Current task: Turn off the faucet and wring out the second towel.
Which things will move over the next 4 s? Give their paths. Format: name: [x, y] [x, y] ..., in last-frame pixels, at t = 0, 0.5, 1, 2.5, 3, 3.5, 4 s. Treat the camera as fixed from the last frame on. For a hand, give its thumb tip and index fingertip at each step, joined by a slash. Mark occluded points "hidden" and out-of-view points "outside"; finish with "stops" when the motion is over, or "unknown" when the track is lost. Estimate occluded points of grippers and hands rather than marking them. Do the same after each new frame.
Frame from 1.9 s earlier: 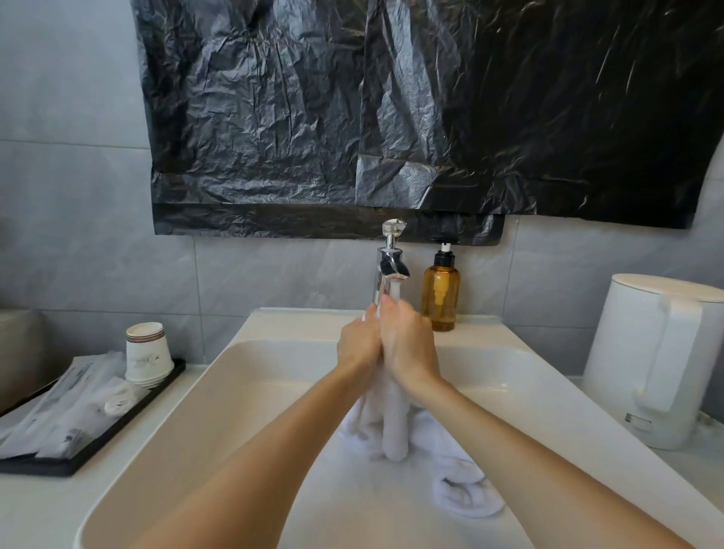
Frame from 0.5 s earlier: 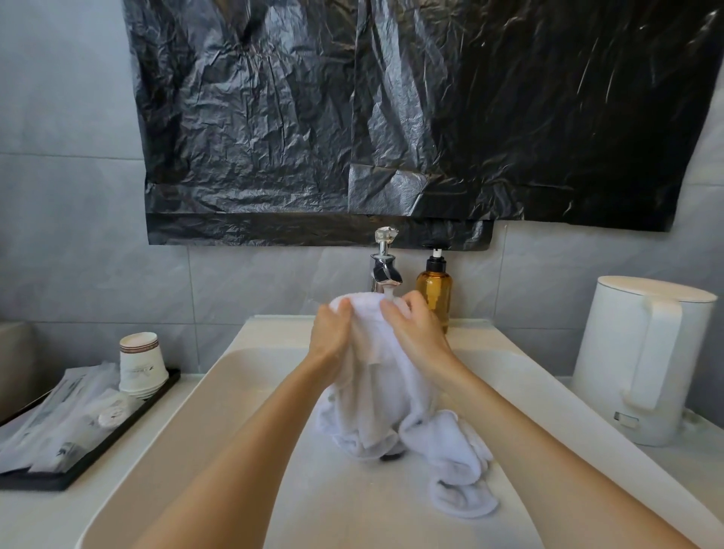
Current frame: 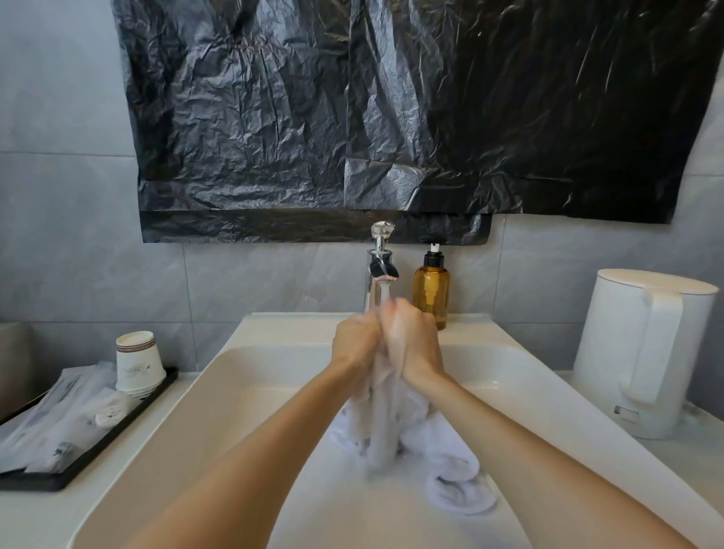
white towel: [398, 421] [392, 395] [391, 402] [387, 385] [393, 418] [395, 392] [389, 400]
left hand: [378, 311]/[388, 329] [354, 291]/[364, 299] [366, 300]/[393, 328] [328, 303]/[331, 314] [374, 304]/[384, 326] [403, 351]/[377, 324] [379, 350]/[376, 316]
right hand: [391, 294]/[389, 317] [396, 308]/[394, 351] [383, 284]/[383, 309] [385, 307]/[387, 306] [376, 306]/[377, 319] [411, 292]/[427, 326] [378, 314]/[369, 323]

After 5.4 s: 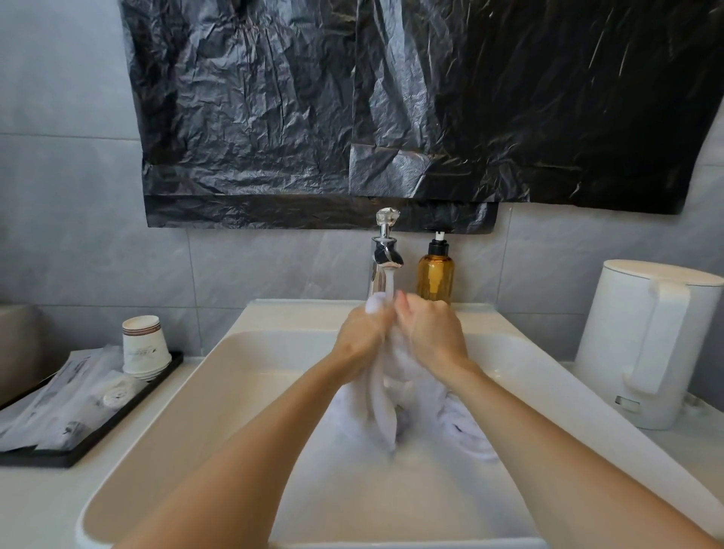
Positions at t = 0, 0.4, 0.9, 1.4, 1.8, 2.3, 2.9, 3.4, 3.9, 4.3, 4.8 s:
white towel: [396, 391] [418, 360] [399, 372] [423, 356] [417, 363] [396, 387] [430, 356] [411, 375] [404, 380] [412, 377] [410, 365]
left hand: [393, 295]/[400, 308] [389, 369]/[384, 337] [378, 308]/[382, 309] [400, 371]/[393, 346] [389, 321]/[391, 315] [359, 292]/[376, 311] [397, 288]/[395, 316] [370, 311]/[360, 311] [379, 303]/[381, 321] [351, 276]/[353, 282] [317, 308]/[298, 312]
right hand: [401, 287]/[401, 310] [482, 243]/[458, 275] [391, 279]/[387, 277] [456, 249]/[457, 280] [431, 271]/[419, 293] [384, 290]/[382, 309] [449, 259]/[440, 281] [393, 285]/[398, 309] [393, 288]/[397, 315] [375, 302]/[380, 325] [380, 333]/[387, 322]

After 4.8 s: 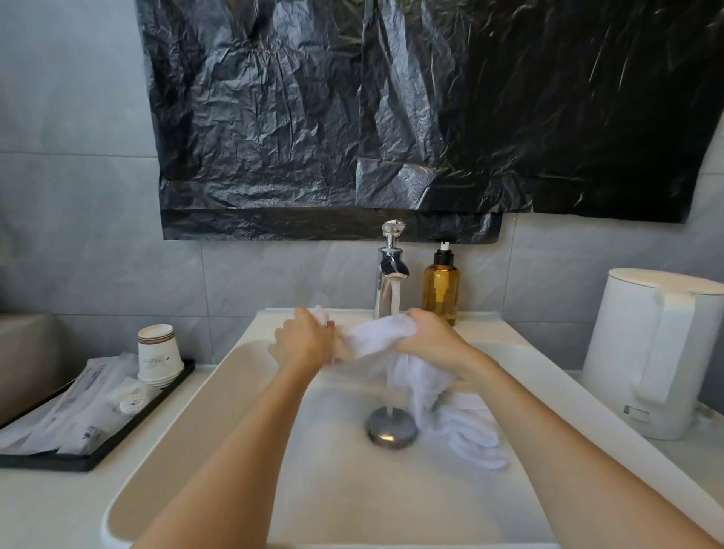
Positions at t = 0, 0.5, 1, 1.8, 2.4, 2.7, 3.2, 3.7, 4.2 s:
white towel: [416, 374] [401, 384] [407, 345] [390, 397] [398, 355] [396, 384] [388, 407] [366, 379] [382, 355]
left hand: [325, 318]/[306, 322] [402, 318]/[386, 337] [354, 305]/[358, 298] [370, 308]/[374, 326] [331, 314]/[324, 311] [390, 292]/[416, 318] [368, 303]/[381, 327] [350, 280]/[353, 304] [373, 290]/[362, 310]
right hand: [386, 343]/[393, 331] [380, 344]/[398, 305] [397, 308]/[400, 306] [381, 311]/[383, 321] [391, 311]/[402, 298] [394, 300]/[394, 308] [390, 309]/[383, 312] [374, 382]/[388, 363] [411, 299]/[421, 291]

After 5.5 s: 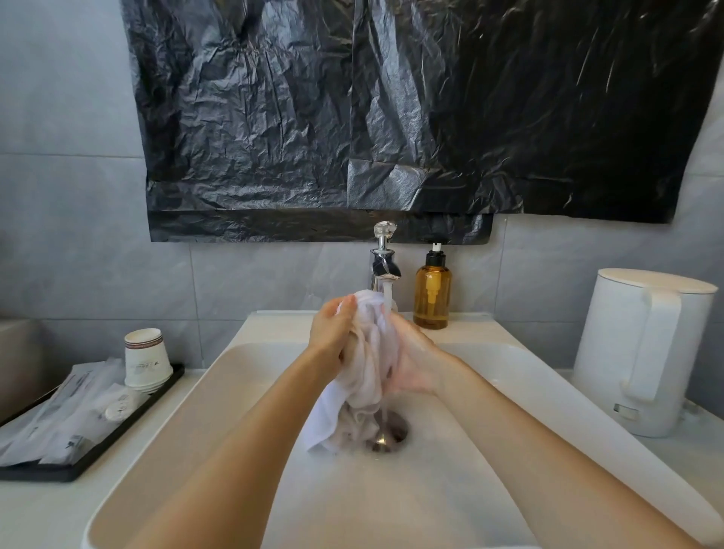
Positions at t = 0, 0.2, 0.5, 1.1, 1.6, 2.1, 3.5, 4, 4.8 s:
white towel: [360, 368] [365, 370] [370, 394] [365, 401] [371, 372] [382, 403] [374, 379] [365, 365] [378, 408]
left hand: [353, 296]/[359, 302] [358, 297]/[356, 277] [370, 295]/[382, 311] [373, 319]/[372, 337] [360, 305]/[370, 307] [390, 330]/[387, 348] [375, 329]/[378, 326] [353, 307]/[356, 309] [377, 321]/[382, 336]
right hand: [369, 304]/[359, 328] [382, 293]/[367, 307] [380, 295]/[385, 298] [390, 320]/[383, 338] [376, 288]/[375, 307] [403, 311]/[401, 323] [383, 332]/[377, 332] [387, 325]/[394, 312] [384, 319]/[383, 327]

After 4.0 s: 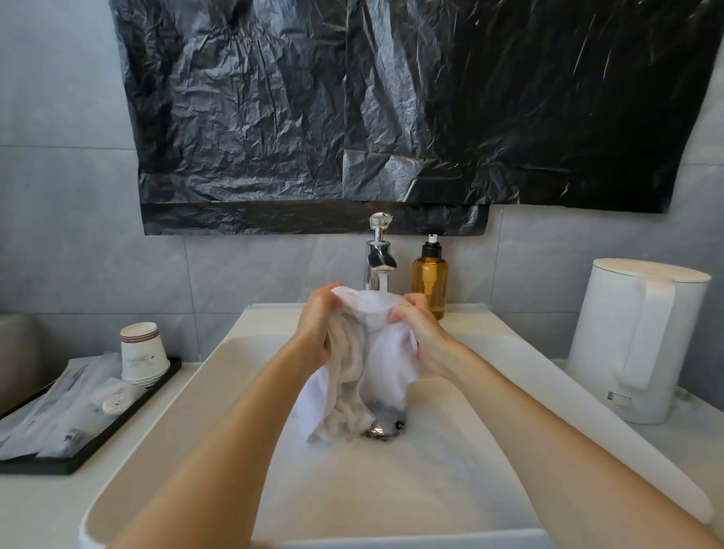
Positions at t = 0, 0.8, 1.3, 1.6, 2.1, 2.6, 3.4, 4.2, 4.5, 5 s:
white towel: [362, 357] [375, 399] [399, 345] [383, 358] [376, 377] [372, 379] [378, 382] [379, 363] [382, 374] [392, 380]
left hand: [350, 299]/[353, 301] [373, 312]/[379, 328] [372, 391]/[366, 363] [373, 341]/[368, 314] [384, 331]/[374, 304] [395, 322]/[409, 336] [395, 305]/[406, 315] [381, 318]/[378, 312] [392, 307]/[398, 308] [388, 311]/[386, 339]
right hand: [384, 316]/[390, 304] [381, 311]/[379, 319] [446, 265]/[433, 282] [441, 314]/[445, 323] [383, 300]/[378, 325] [394, 299]/[402, 321] [399, 294]/[408, 321] [412, 304]/[402, 311] [385, 292]/[388, 311] [396, 292]/[396, 328]

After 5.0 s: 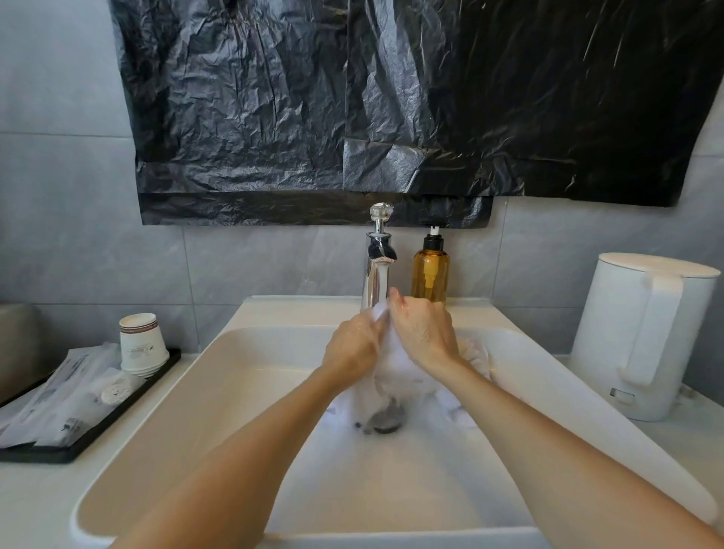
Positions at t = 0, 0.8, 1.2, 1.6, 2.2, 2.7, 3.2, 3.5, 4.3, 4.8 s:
white towel: [390, 374] [406, 344] [402, 374] [413, 381] [410, 392] [418, 359] [402, 371] [406, 380] [421, 391] [423, 379]
left hand: [387, 304]/[385, 332] [353, 315]/[358, 304] [364, 306]/[372, 287] [371, 299]/[378, 305] [360, 293]/[369, 312] [403, 293]/[373, 291] [381, 294]/[380, 308] [376, 292]/[374, 315] [371, 280]/[378, 296] [375, 286]/[377, 302]
right hand: [396, 285]/[396, 321] [433, 282]/[438, 304] [364, 298]/[365, 273] [385, 298]/[386, 314] [376, 295]/[377, 317] [410, 280]/[407, 299] [392, 292]/[388, 320] [387, 285]/[389, 315] [385, 287]/[388, 309] [388, 292]/[393, 318]

